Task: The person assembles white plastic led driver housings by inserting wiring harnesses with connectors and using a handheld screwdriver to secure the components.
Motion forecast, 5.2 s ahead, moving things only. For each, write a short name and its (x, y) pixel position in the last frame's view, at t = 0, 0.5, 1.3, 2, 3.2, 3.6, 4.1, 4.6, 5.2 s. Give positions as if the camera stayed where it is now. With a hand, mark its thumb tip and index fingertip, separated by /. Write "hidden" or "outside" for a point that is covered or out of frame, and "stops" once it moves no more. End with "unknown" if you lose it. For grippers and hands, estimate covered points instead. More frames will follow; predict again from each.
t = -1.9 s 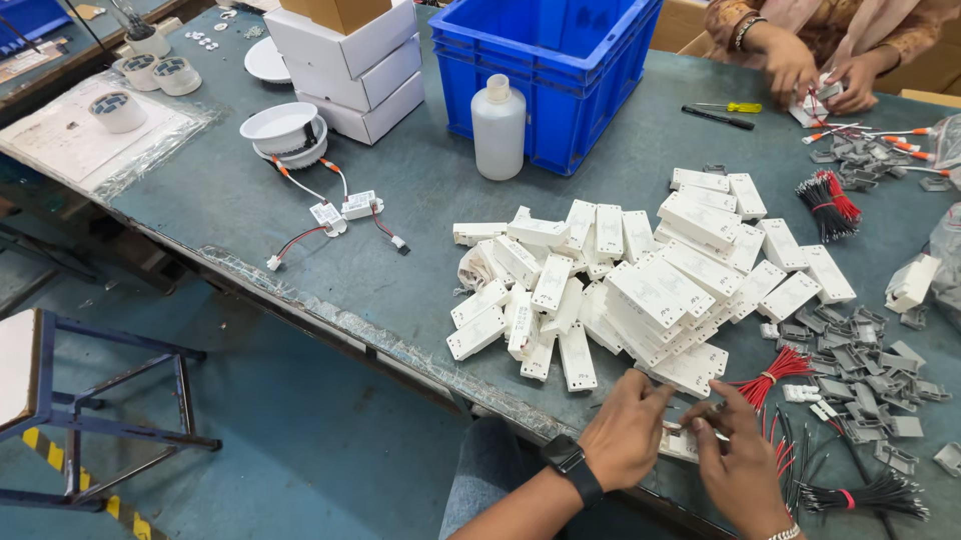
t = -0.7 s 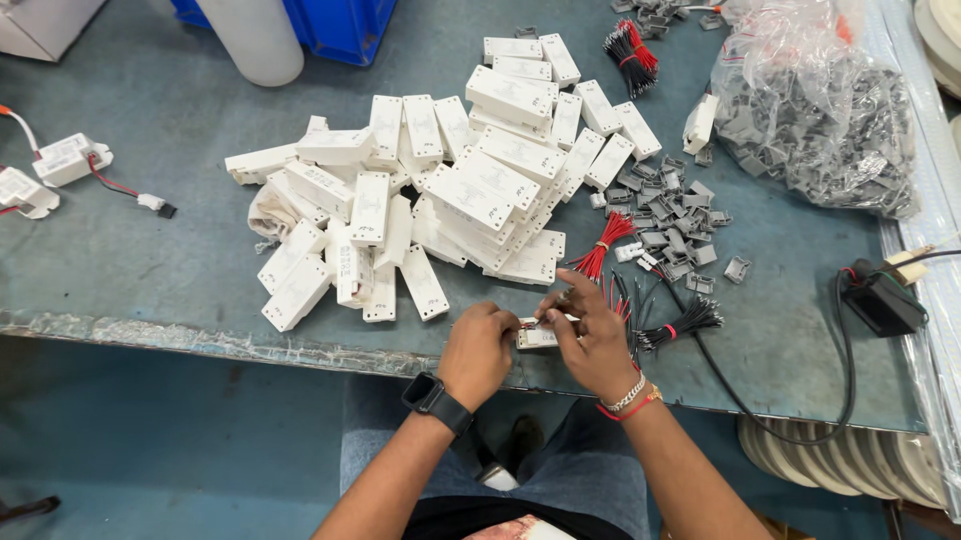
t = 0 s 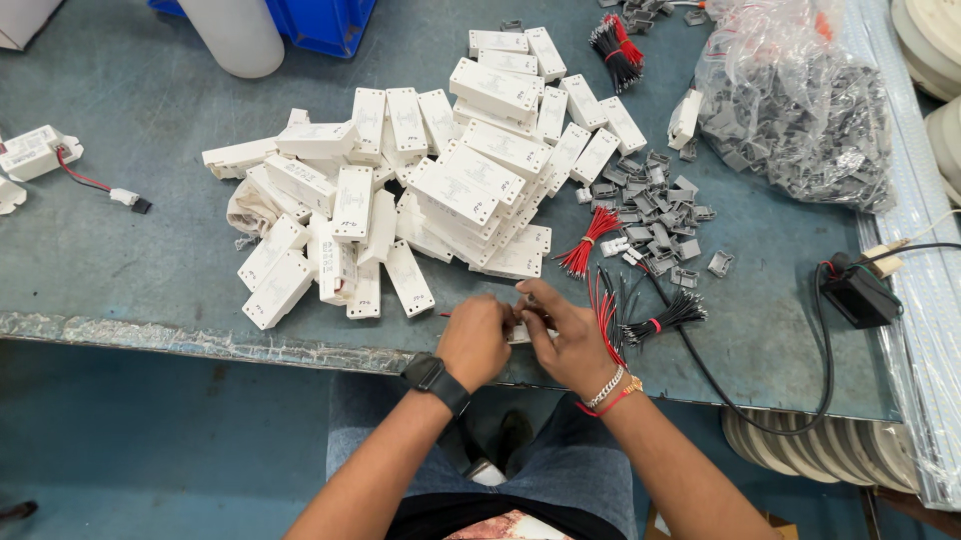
white LED driver housing: (520, 330) (545, 319) (548, 319) (534, 325) (559, 386) (553, 413) (545, 391) (644, 228) (682, 56)
thin metal screwdriver: (532, 307) (737, 266) (743, 279) (748, 289) stops
small gray plastic cover: (685, 278) (685, 278) (723, 255) (527, 322) (561, 402) (560, 430) hidden hidden hidden
left hand: (503, 325)/(507, 327) (507, 315)/(507, 310) (508, 319)/(507, 317) (504, 323)/(505, 323) (631, 453)/(529, 300) (633, 454)/(564, 338) (566, 376)/(566, 329) (496, 291)/(497, 288) (497, 285)/(495, 285)
right hand: (528, 314)/(523, 282) (705, 262)/(729, 230) (732, 249)/(741, 242) (521, 345)/(516, 308) (563, 417)/(558, 368) (584, 434)/(560, 382) (563, 423)/(549, 355) (648, 227)/(637, 225) (665, 191)/(668, 184)

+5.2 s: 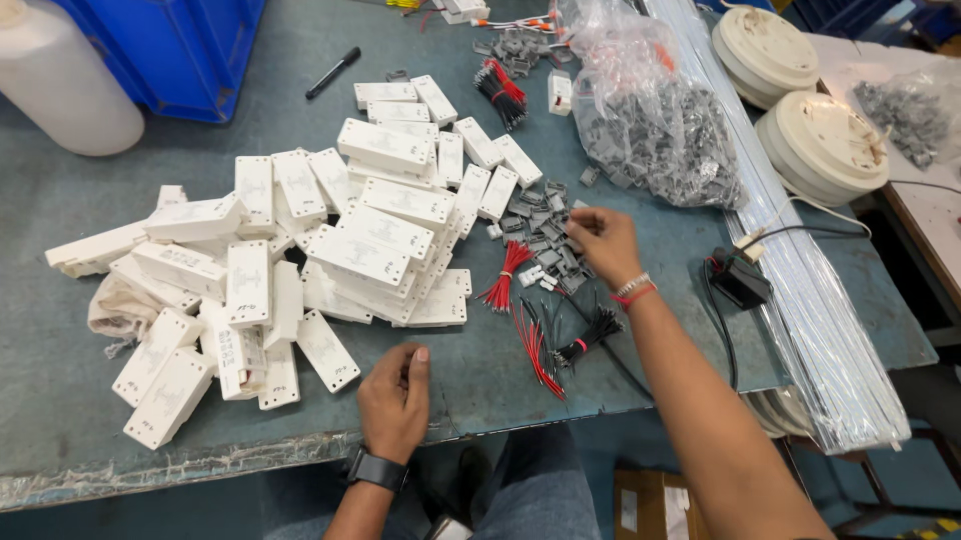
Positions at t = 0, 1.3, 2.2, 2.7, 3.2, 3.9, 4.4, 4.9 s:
red and black wire pair: hidden hidden hidden (535, 347) (559, 316) (530, 353) (416, 380) (408, 406)
left hand: (422, 350)/(420, 348) (467, 423)/(440, 369) (478, 398)/(475, 356) (473, 400)/(467, 364) (465, 401)/(461, 366) (485, 390)/(477, 368) (406, 403)/(409, 383) (415, 408)/(410, 404)
right hand: (568, 225)/(570, 217) (500, 355)/(494, 379) (624, 322)/(620, 316) (532, 380)/(552, 378) (560, 331)/(568, 334) (535, 363)/(533, 366) (610, 309)/(609, 309) (662, 299)/(659, 297)

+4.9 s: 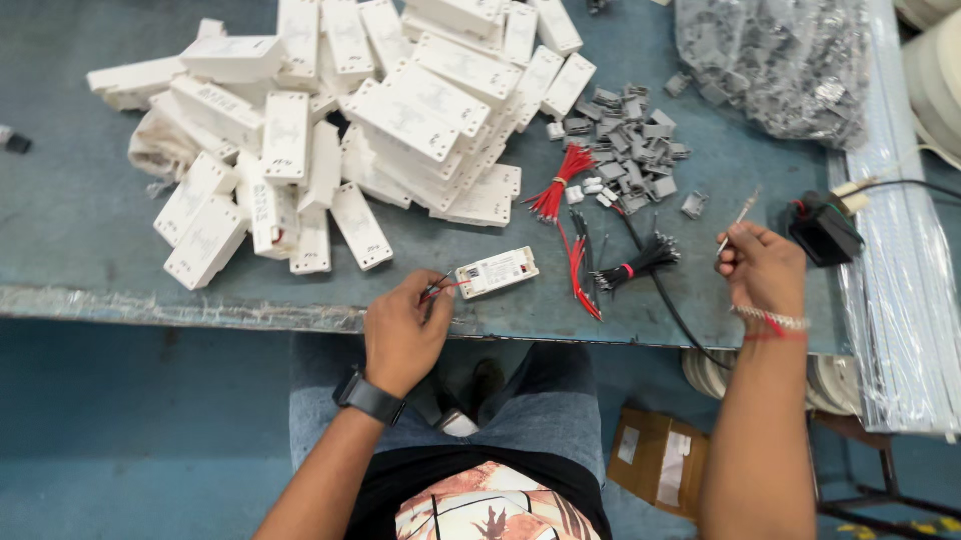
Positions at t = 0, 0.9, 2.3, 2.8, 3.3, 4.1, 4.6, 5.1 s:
thin metal screwdriver: (737, 222) (493, 254) (497, 250) (497, 250) (494, 249) (491, 257) (592, 221) (716, 264)
red and black wire pair: (441, 287) (449, 284) (466, 273) (465, 276) (466, 276) hidden hidden (466, 277)
left hand: (448, 289)/(444, 286) (453, 288)/(448, 282) (455, 285)/(466, 270) (450, 287)/(464, 278) (449, 287)/(457, 282) (459, 288)/(468, 275) stops
right hand: (730, 227)/(726, 225) (491, 264)/(504, 219) (492, 265)/(507, 215) (491, 264)/(506, 213) (490, 265)/(496, 219) (486, 267)/(480, 227) (563, 239)/(612, 183) (713, 250)/(736, 229)

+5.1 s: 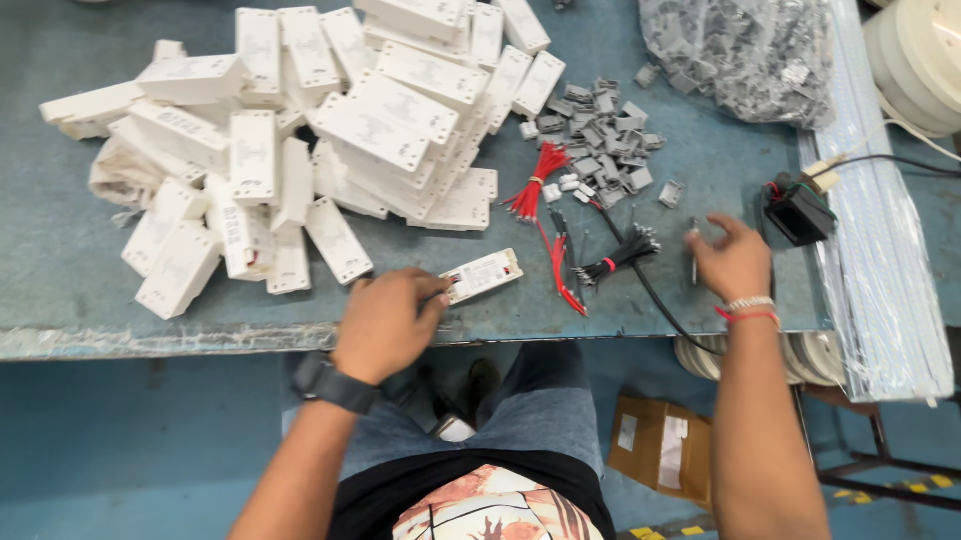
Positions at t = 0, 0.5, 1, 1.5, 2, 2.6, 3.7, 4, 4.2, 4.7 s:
white LED driver housing: (480, 276) (477, 274) (467, 278) (438, 290) (428, 294) (442, 292) (480, 387) (506, 385) (510, 359) (512, 326)
small gray plastic cover: (671, 193) (672, 181) (532, 254) (430, 293) (421, 296) (439, 293) (484, 409) (505, 391) (517, 381) hidden
red and black wire pair: (444, 283) (440, 275) (437, 278) (434, 281) hidden hidden (500, 344) (535, 328) (543, 292) (503, 223)
left hand: (444, 303)/(446, 286) (436, 280)/(437, 272) (431, 281)/(434, 270) (427, 284)/(431, 272) (421, 286)/(419, 262) (437, 291)/(434, 269) (565, 389)/(508, 316) (584, 400)/(530, 305) (556, 372)/(524, 298) (509, 283)/(518, 265)
right hand: (690, 238)/(711, 216) (662, 194)/(667, 177) (537, 258)/(526, 241) (457, 308)/(441, 257) (452, 312)/(429, 275) (449, 310)/(438, 269) (550, 386)/(498, 342) (511, 386)/(515, 332) (526, 338)/(518, 309) (510, 322)/(512, 271)

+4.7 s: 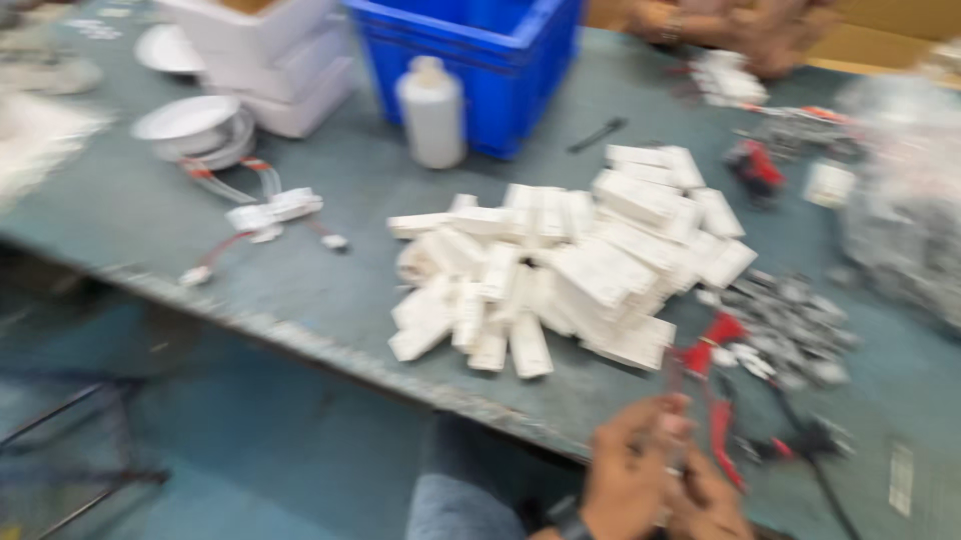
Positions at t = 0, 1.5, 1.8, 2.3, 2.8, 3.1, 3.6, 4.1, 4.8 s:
white LED driver housing: (668, 465) (790, 161) (790, 161) (790, 161) (790, 161) hidden hidden hidden hidden
white LED driver housing: (589, 278) (589, 278) (589, 278) (573, 291) (636, 430) (638, 440) (638, 429) stops
thin metal screwdriver: (899, 477) (899, 477) (899, 477) (899, 477) (899, 477) (899, 477) (899, 477) (934, 476) (747, 419)
left hand: (672, 424)/(682, 411) (586, 384)/(584, 374) (587, 389)/(587, 381) (587, 391)/(588, 384) (626, 451)/(602, 379) (614, 437)/(608, 405) (632, 451)/(640, 414) (640, 454)/(638, 405) (634, 455)/(631, 407)
right hand: (660, 478)/(669, 428) (752, 260)/(753, 254) (673, 285)/(688, 266) (581, 319)/(595, 279) (646, 426)/(648, 417) (656, 448)/(669, 453) (805, 434)/(808, 430) (912, 457)/(917, 460) (720, 424)/(737, 438)

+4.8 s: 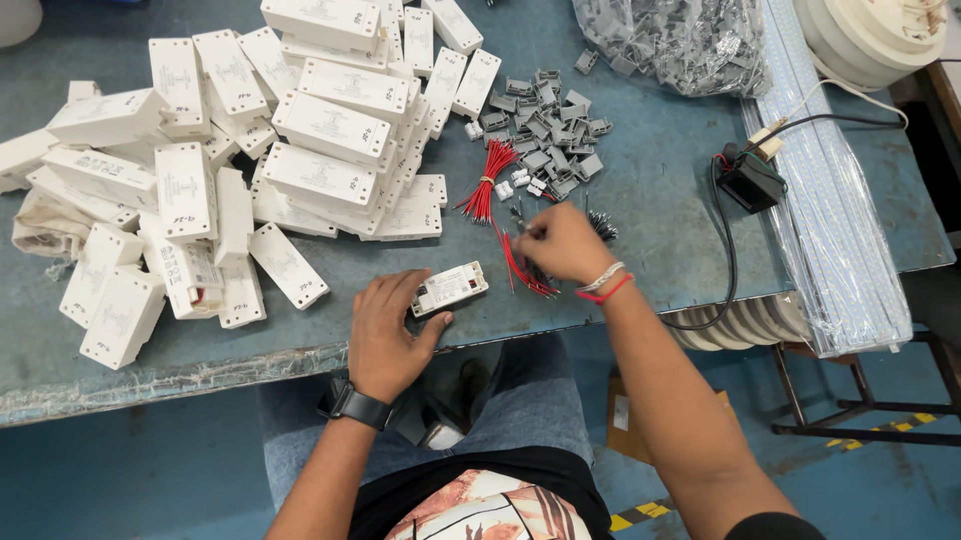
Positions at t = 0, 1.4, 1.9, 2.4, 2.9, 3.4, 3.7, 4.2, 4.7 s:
white LED driver housing: (449, 288) (448, 289) (445, 290) (437, 292) (437, 292) (427, 296) (426, 297) (426, 298) (437, 296)
thin metal screwdriver: (538, 228) (536, 189) (546, 216) (509, 268) (463, 258) (413, 276) (408, 278) (404, 279) (427, 265)
red and black wire pair: hidden (521, 225) (503, 262) (383, 322) (385, 293) (396, 290) (402, 290) (410, 288) (412, 285)
left hand: (447, 317)/(428, 272) (443, 322)/(428, 276) (444, 289)/(435, 262) (389, 306)/(405, 291) (385, 299)/(385, 298) (394, 299)/(393, 296) (397, 299)/(393, 294) (404, 296)/(400, 290) (410, 292)/(400, 285)
right hand: (517, 243)/(535, 249) (530, 215)/(550, 214) (515, 230)/(528, 233) (541, 221)/(506, 250) (456, 260)/(469, 238) (431, 266)/(420, 231) (431, 271)/(409, 241) (437, 274)/(400, 254) (431, 262)/(430, 228)

